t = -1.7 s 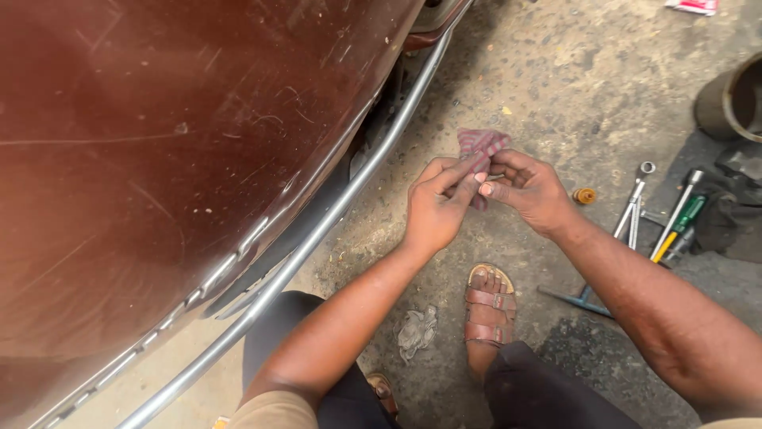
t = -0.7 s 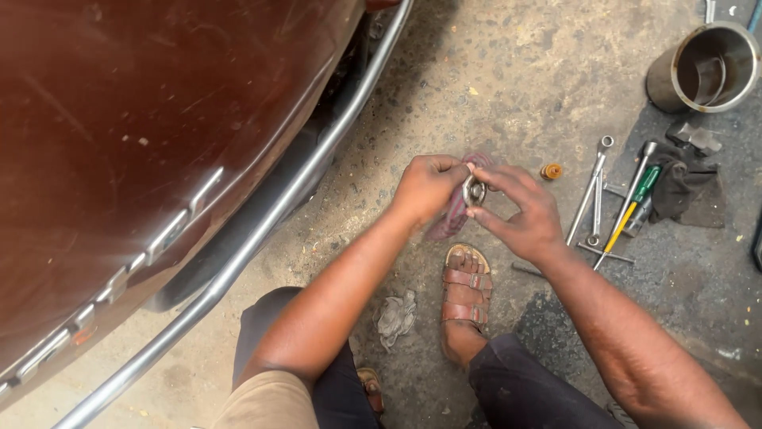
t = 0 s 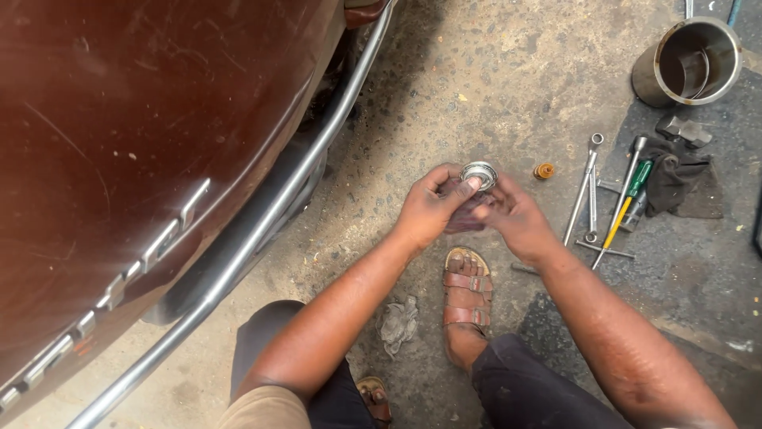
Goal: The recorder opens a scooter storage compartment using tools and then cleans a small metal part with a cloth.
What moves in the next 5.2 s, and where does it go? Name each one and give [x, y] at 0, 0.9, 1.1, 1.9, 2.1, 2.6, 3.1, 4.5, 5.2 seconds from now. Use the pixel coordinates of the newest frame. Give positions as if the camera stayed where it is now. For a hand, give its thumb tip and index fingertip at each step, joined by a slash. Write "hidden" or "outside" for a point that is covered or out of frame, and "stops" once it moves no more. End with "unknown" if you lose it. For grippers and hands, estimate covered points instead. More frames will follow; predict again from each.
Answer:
small round silver metal cap: [479, 176] [449, 174] [454, 173] [468, 168] [466, 174] [471, 177] [481, 164] [484, 166] [523, 131]
purple striped cloth: [468, 212] [471, 186] [479, 192] [492, 196] [498, 192] [481, 203] [512, 188] [522, 175] [559, 169]
left hand: [475, 187]/[475, 180] [459, 181]/[456, 166] [461, 182]/[455, 167] [468, 176]/[463, 162] [467, 184]/[466, 163] [463, 183]/[470, 166] [477, 169]/[474, 152] [478, 171]/[482, 153] [523, 140]/[519, 120]
right hand: [481, 204]/[478, 180] [478, 187]/[465, 171] [483, 181]/[475, 168] [494, 178]/[498, 157] [495, 182]/[490, 163] [493, 187]/[480, 177] [503, 179]/[513, 159] [515, 166]/[516, 148] [582, 148]/[587, 137]

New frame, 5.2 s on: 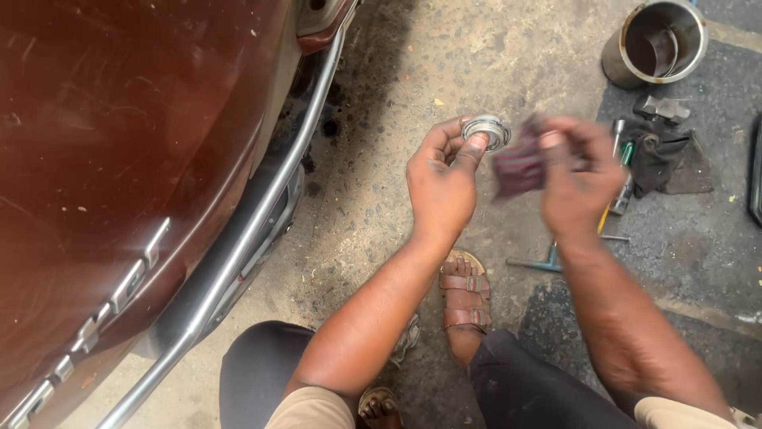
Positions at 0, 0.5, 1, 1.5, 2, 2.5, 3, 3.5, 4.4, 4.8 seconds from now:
small round silver metal cap: [485, 132] [462, 171] [435, 139] [465, 182] [511, 151] [489, 169] [486, 192] [487, 205] [459, 185] [447, 192]
purple striped cloth: [524, 164] [474, 182] [464, 231] [476, 189] [495, 183] [473, 186] [460, 192] [469, 189] [480, 195] [477, 176]
left hand: [486, 141]/[480, 123] [465, 173]/[469, 166] [423, 152]/[430, 143] [467, 180]/[475, 150] [505, 203]/[501, 181] [477, 175]/[471, 158] [460, 171]/[461, 172] [487, 181]/[481, 189] [455, 174]/[472, 166] [448, 181]/[455, 161]
right hand: [542, 143]/[546, 132] [482, 190]/[468, 154] [470, 218]/[465, 198] [475, 200]/[470, 161] [519, 164]/[510, 152] [494, 180]/[497, 155] [492, 195]/[494, 171] [494, 206]/[496, 185] [477, 206]/[487, 177] [505, 192]/[508, 189]

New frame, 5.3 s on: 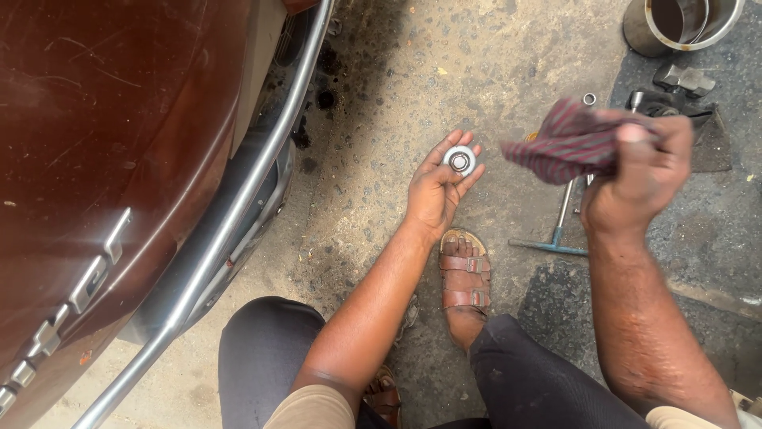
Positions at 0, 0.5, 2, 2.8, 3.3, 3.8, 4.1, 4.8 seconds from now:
small round silver metal cap: [460, 161] [473, 156] [478, 166] [472, 183] [467, 175] [464, 195] [471, 184] [471, 171]
purple striped cloth: [569, 144] [498, 173] [494, 186] [492, 196] [481, 186] [485, 157] [492, 153] [481, 195]
left hand: [455, 170]/[460, 133] [475, 179]/[474, 123] [474, 179]/[479, 143] [467, 183]/[482, 166] [460, 169]/[477, 157] [457, 176]/[479, 186] [461, 177]/[478, 172] [472, 184]/[477, 154]
right hand: [622, 130]/[635, 136] [493, 170]/[491, 140] [494, 169]/[490, 153] [483, 177]/[482, 171] [486, 178]/[475, 165] [483, 192]/[468, 191] [489, 180]/[476, 178] [493, 176]/[484, 165]

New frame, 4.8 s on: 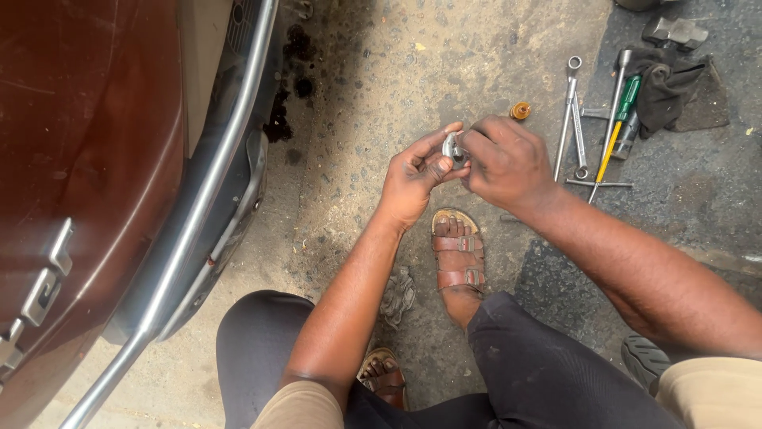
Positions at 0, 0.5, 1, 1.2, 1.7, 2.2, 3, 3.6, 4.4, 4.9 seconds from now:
small round silver metal cap: [454, 149] [452, 154] [390, 135] [386, 133] [387, 142] [413, 148] [418, 154] [427, 153] [438, 155] [405, 147]
purple striped cloth: [462, 173] [460, 196] [454, 170] [438, 167] [424, 159] [427, 124] [439, 136] [428, 184] [455, 136] [454, 150]
left hand: [455, 162]/[459, 130] [457, 169]/[459, 132] [399, 151]/[398, 116] [400, 152]/[386, 113] [385, 158]/[378, 120] [399, 158]/[412, 122] [414, 154]/[424, 133] [428, 169]/[432, 136] [422, 151]/[444, 139] [387, 134]/[407, 122]
right hand: [476, 152]/[465, 142] [468, 147]/[462, 143] [477, 153]/[467, 140] [501, 162]/[506, 150] [431, 173]/[432, 160] [435, 153]/[425, 138] [430, 173]/[422, 153] [436, 158]/[438, 141] [460, 149]/[449, 138] [479, 133]/[482, 114]

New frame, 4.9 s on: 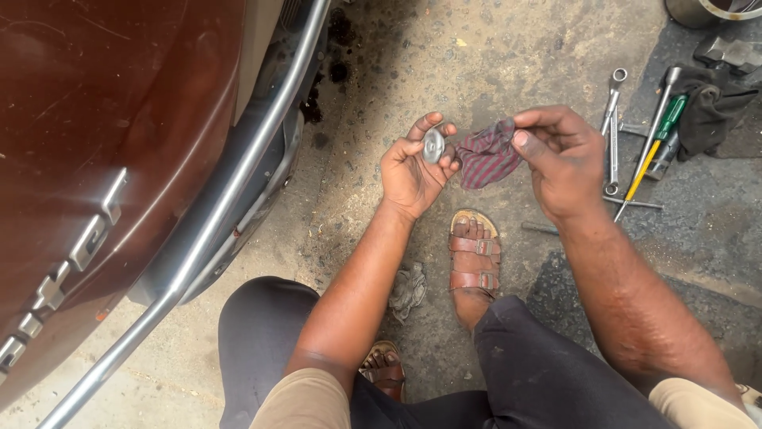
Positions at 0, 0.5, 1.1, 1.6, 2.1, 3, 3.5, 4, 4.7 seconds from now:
small round silver metal cap: [433, 145] [423, 150] [422, 151] [415, 151] [435, 166] [447, 174] [453, 178] [452, 198] [401, 180]
purple striped cloth: [488, 155] [466, 156] hidden hidden hidden hidden [404, 181] stops
left hand: [418, 131]/[439, 121] [413, 129]/[436, 101] [377, 123]/[439, 111] [384, 128]/[428, 119] [399, 119]/[463, 104] [449, 136]/[428, 102] [376, 128]/[398, 134] [449, 215]/[451, 187] [411, 184]/[402, 169]
right hand: [513, 140]/[519, 122] [469, 159]/[469, 145] [447, 175]/[425, 155] [428, 182]/[427, 166] [444, 163]/[433, 148] [447, 172]/[445, 175] [674, 119]/[694, 101] [565, 135]/[564, 128] [417, 287]/[399, 276]

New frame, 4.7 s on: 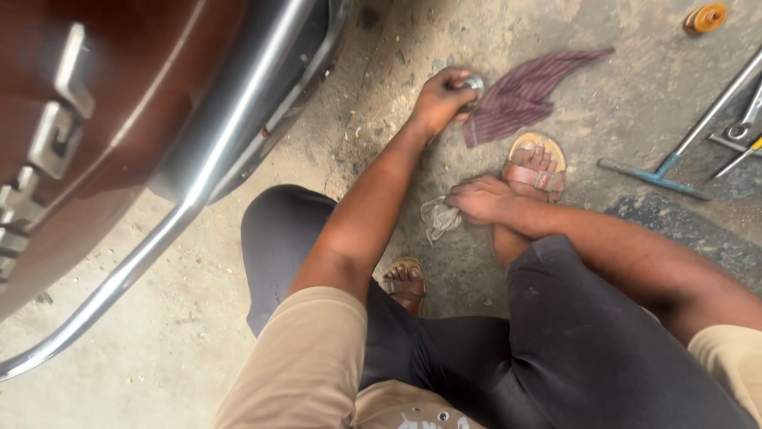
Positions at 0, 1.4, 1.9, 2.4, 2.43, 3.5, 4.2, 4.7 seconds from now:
small round silver metal cap: [472, 87] hidden hidden hidden hidden [633, 15] [598, 57] [592, 57]
off-white crumpled rag: [442, 216] outside outside [615, 18] [626, 10] [660, 12] [615, 30] [608, 62]
left hand: [480, 94]/[471, 72] outside outside outside/[601, 8] outside/[603, 12] outside outside/[596, 25] outside/[579, 50]
right hand: [462, 215]/[443, 201] outside [615, 32]/[624, 9] [633, 25]/outside [630, 24]/outside outside [594, 51]/[601, 30] [615, 32]/[611, 17]

